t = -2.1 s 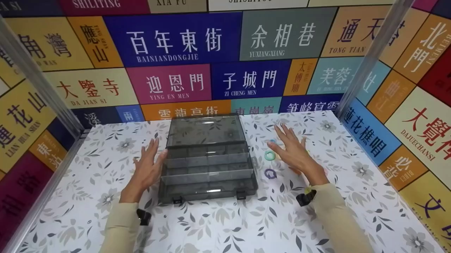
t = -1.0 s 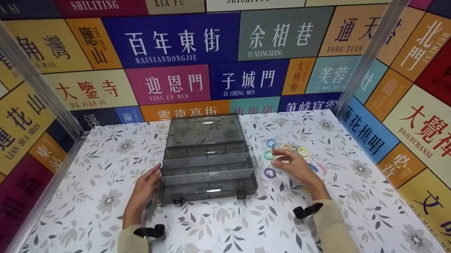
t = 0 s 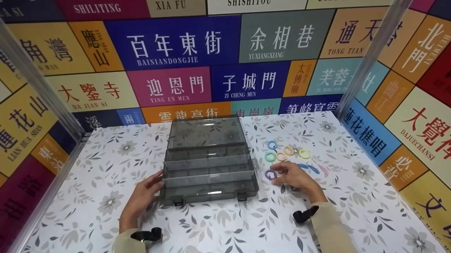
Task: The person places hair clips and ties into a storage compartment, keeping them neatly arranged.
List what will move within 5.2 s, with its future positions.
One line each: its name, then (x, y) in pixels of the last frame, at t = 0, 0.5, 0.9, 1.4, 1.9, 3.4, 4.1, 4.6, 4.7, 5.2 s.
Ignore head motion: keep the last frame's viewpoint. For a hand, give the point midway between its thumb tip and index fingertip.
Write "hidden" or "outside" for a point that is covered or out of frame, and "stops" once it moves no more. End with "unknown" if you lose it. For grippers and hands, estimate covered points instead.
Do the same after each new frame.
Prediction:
purple hair tie: (271, 175) (270, 175) (270, 174) (270, 173) (269, 168) (241, 155) (211, 148) (191, 147) (188, 147) (180, 148)
right hand: (275, 171) (275, 171) (275, 171) (274, 171) (274, 166) (244, 153) (215, 147) (195, 146) (193, 146) (185, 147)

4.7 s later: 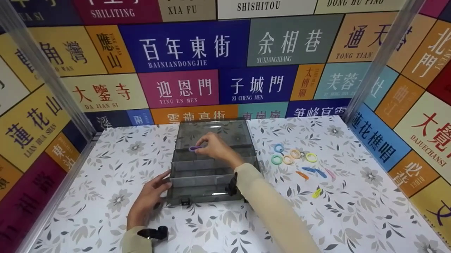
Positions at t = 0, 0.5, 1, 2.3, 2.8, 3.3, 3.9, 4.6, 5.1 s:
purple hair tie: (196, 148) (188, 149) (183, 153) (183, 157) (185, 160) stops
right hand: (200, 147) (193, 148) (187, 151) (188, 154) (189, 150) (197, 149) (226, 149) (270, 136) (299, 136)

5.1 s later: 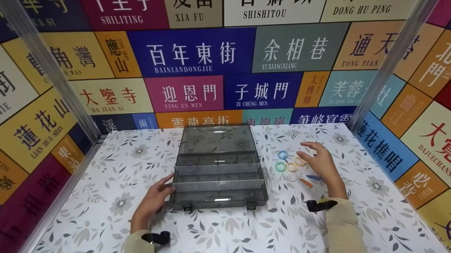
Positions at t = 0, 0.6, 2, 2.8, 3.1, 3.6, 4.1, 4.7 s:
yellow hair tie: (315, 165) (315, 165) (315, 165) (315, 165) (314, 163) (316, 155) (304, 148) (278, 141)
right hand: (303, 144) (319, 154) (319, 162) (319, 163) (319, 161) (319, 152) (308, 145) (281, 139)

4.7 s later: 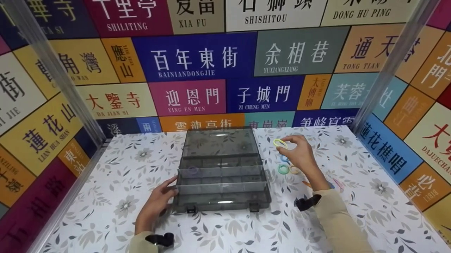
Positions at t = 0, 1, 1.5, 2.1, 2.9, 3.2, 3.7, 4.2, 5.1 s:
yellow hair tie: (280, 143) (244, 143) (224, 146) (206, 153) (203, 161) (203, 162) (203, 165) stops
right hand: (283, 141) (247, 141) (227, 144) (210, 152) (208, 159) (208, 162) (208, 163) (208, 163) (212, 154)

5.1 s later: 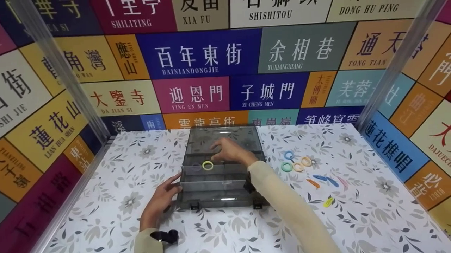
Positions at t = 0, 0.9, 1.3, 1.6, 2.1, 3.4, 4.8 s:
right hand: (215, 152) (248, 145) (270, 138) (286, 138) (304, 143) (311, 158) (309, 159)

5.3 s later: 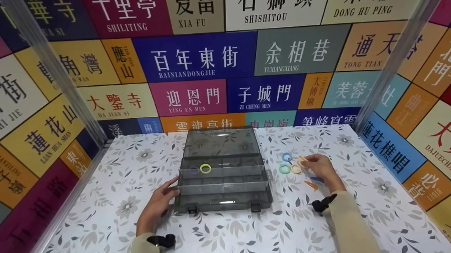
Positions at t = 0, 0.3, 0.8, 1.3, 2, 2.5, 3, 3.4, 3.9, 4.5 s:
light orange hair tie: (302, 160) (298, 153) (288, 149) (271, 151) (243, 151) (233, 154) (222, 158) (217, 158) (218, 159) (218, 164)
right hand: (306, 157) (303, 151) (290, 146) (273, 148) (247, 151) (236, 153) (225, 157) (222, 158) (222, 157) (222, 161)

